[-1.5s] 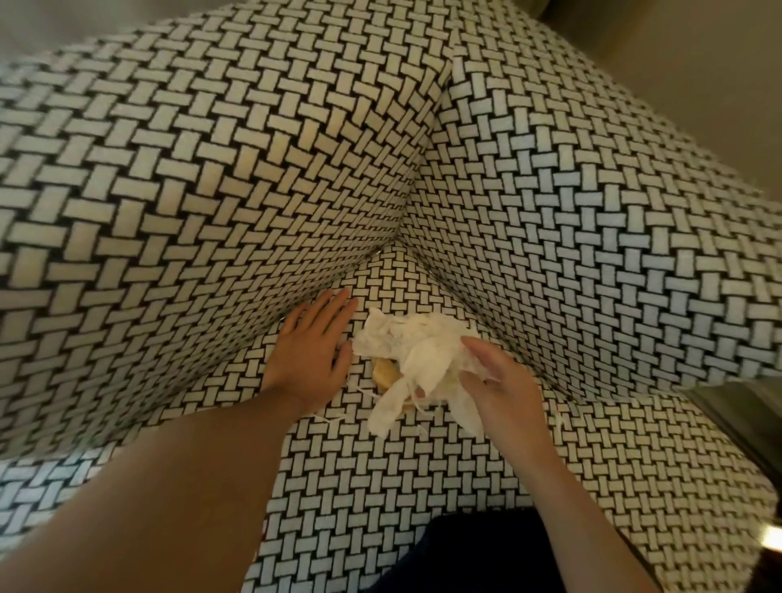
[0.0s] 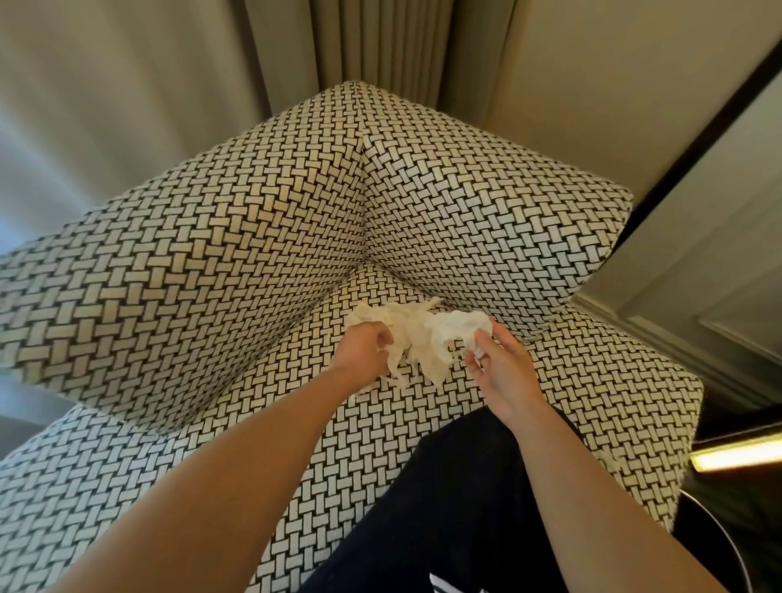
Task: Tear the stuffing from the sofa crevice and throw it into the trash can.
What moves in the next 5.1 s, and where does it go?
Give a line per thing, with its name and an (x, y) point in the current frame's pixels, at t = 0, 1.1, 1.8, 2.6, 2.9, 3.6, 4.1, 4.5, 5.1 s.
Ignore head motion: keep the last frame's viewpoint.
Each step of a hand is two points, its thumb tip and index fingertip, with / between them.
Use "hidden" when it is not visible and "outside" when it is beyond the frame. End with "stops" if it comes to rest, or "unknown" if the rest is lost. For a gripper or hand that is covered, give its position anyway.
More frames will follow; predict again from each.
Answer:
crumpled white tissue: (459, 328) (475, 342) (586, 354) outside outside hidden hidden hidden hidden
torn white tissue: (409, 340) (412, 340) (493, 313) (772, 488) outside hidden hidden hidden hidden
flat white tissue piece: hidden hidden hidden (431, 341) (431, 341) (431, 341) (431, 341) (431, 341) (421, 328)
left hand: (379, 349)/(391, 339) (380, 370)/(393, 365) (483, 314)/(498, 289) (780, 495)/(752, 465) outside/(779, 509) (748, 514)/(733, 499) (640, 353)/(643, 350) (435, 303)/(441, 302) (352, 343)/(357, 337)
right hand: (474, 334)/(472, 317) (484, 328)/(478, 321) (588, 351)/(595, 337) outside outside outside (762, 430)/(738, 411) (526, 324)/(521, 316) (409, 348)/(419, 323)

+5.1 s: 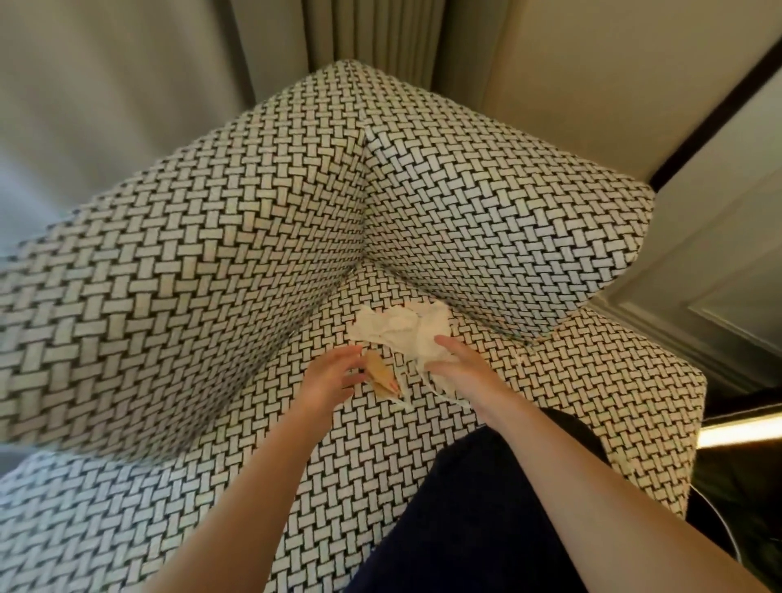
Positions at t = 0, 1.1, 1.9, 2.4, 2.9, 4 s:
flat white tissue piece: (431, 335) (497, 350) (564, 367) (678, 410) outside (754, 590)
ragged white tissue: (382, 325) (414, 338) (447, 335) (575, 362) outside (780, 533)
left hand: (360, 356)/(365, 349) (378, 355)/(385, 343) (419, 343)/(418, 352) (588, 343)/(579, 341) outside outside/(763, 493)
right hand: (423, 360)/(430, 331) (500, 351)/(513, 319) (603, 365)/(599, 354) (740, 426)/(727, 424) outside outside

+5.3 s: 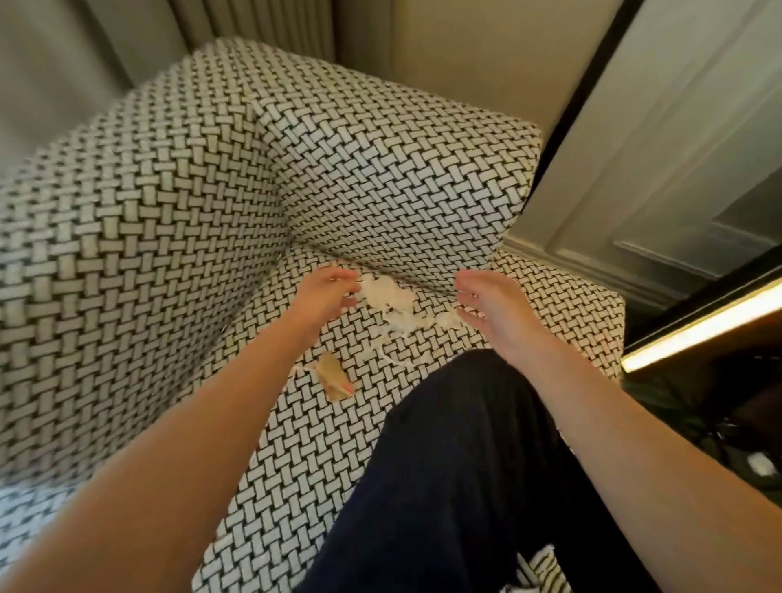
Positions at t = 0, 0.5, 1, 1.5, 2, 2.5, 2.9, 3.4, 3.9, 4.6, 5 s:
bunch of shredded white tissue: (391, 298) (391, 298) (378, 315) (377, 331) (400, 310) (430, 291) (435, 292) (530, 295) (717, 372) (701, 445) hidden
tan scrap with pink tip: (334, 377) (334, 377) (341, 376) (348, 371) (345, 364) (376, 319) (380, 315) (473, 281) (659, 343) (655, 412) (653, 451)
left hand: (358, 283)/(363, 276) (323, 347)/(314, 319) (355, 388)/(328, 344) (359, 378)/(339, 343) (344, 371)/(344, 339) (383, 316)/(380, 304) (391, 307)/(375, 301) (475, 300)/(483, 294) (668, 373)/(644, 336) (720, 421)/(695, 394) (706, 412)/(698, 396)
right hand: (455, 280)/(451, 271) (400, 345)/(409, 283) (401, 366)/(367, 333) (388, 348)/(380, 343) (407, 310)/(402, 301) (440, 292)/(438, 283) (445, 294)/(443, 283) (540, 298)/(540, 283) (728, 379)/(720, 363) (717, 431)/(700, 434) (725, 417)/(701, 418)

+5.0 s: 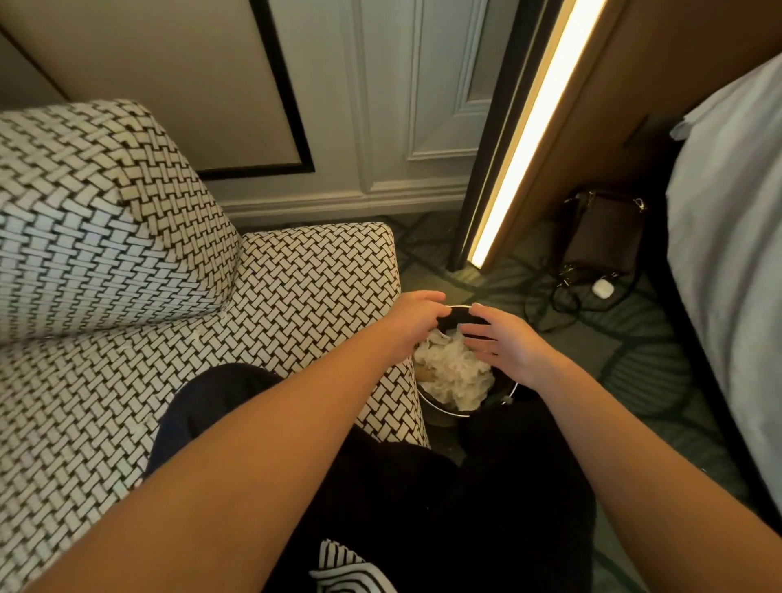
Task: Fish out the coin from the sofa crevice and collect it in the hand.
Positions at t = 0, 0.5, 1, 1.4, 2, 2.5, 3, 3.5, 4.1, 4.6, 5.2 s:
tiny white tissue shreds: hidden hidden hidden hidden hidden (89, 451) (81, 362) (195, 292) (416, 254) (510, 276) hidden
left hand: (445, 313)/(446, 297) (273, 283)/(285, 267) (154, 469)/(114, 414) (103, 475)/(76, 436) (53, 463)/(64, 446) (80, 463)/(86, 436) (46, 387)/(80, 366) (193, 281)/(218, 268) (394, 245)/(409, 234) (450, 226)/(478, 225) (396, 220)/(433, 208)
right hand: (468, 306)/(467, 311) (319, 286)/(328, 284) (117, 351)/(118, 352) (181, 387)/(180, 344) (178, 382)/(188, 350) (176, 394)/(176, 355) (122, 368)/(108, 349) (208, 290)/(212, 285) (411, 264)/(408, 256) (509, 288)/(515, 272) (463, 287)/(456, 273)

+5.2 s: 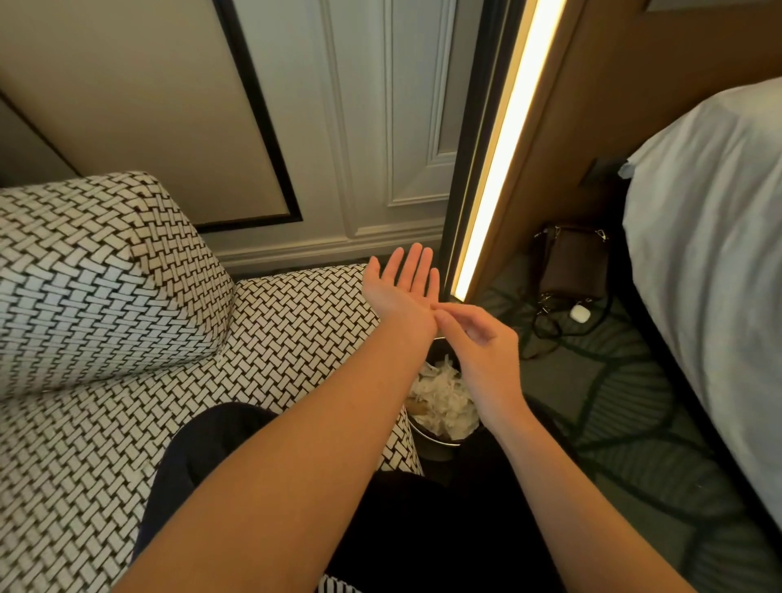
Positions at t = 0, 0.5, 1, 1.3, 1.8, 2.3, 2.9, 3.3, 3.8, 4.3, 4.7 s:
left hand: (375, 260)/(408, 248) (368, 255)/(409, 239) (272, 271)/(318, 246) (103, 371)/(134, 348) outside outside outside stops
right hand: (437, 315)/(431, 303) (465, 331)/(459, 323) (414, 324)/(415, 317) (231, 325)/(226, 326) (112, 421)/(129, 389) (68, 417)/(90, 372) (70, 407)/(103, 370) (69, 425)/(58, 409) (62, 400)/(71, 390) (78, 402)/(120, 366) (78, 405)/(115, 368)

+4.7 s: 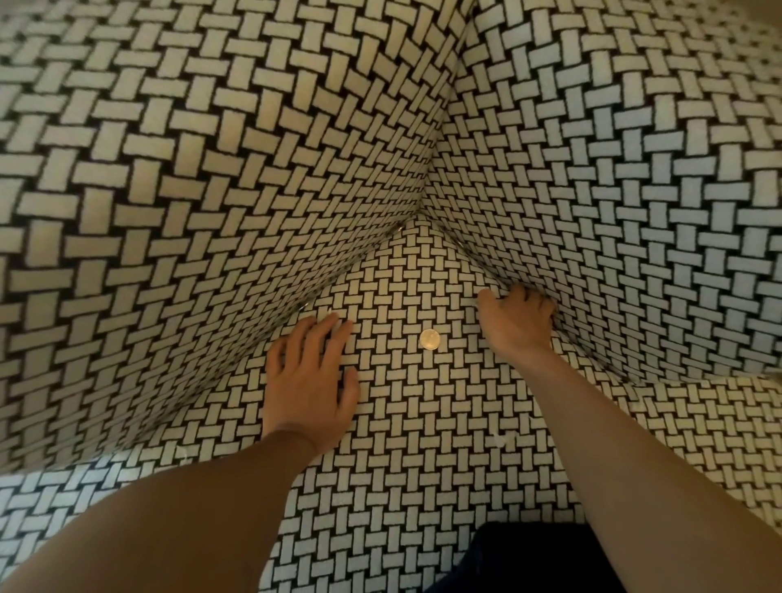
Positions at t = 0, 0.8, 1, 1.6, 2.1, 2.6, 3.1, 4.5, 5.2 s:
shiny coin: hidden (456, 327) (446, 352) stops
right hand: (483, 294)/(518, 282) (476, 360)/(449, 322) (455, 354)/(436, 341) (431, 254)/(464, 235) (429, 252)/(463, 245) (422, 243)/(460, 233) (430, 275)/(457, 238) (446, 244)/(478, 246) (444, 241)/(465, 248)

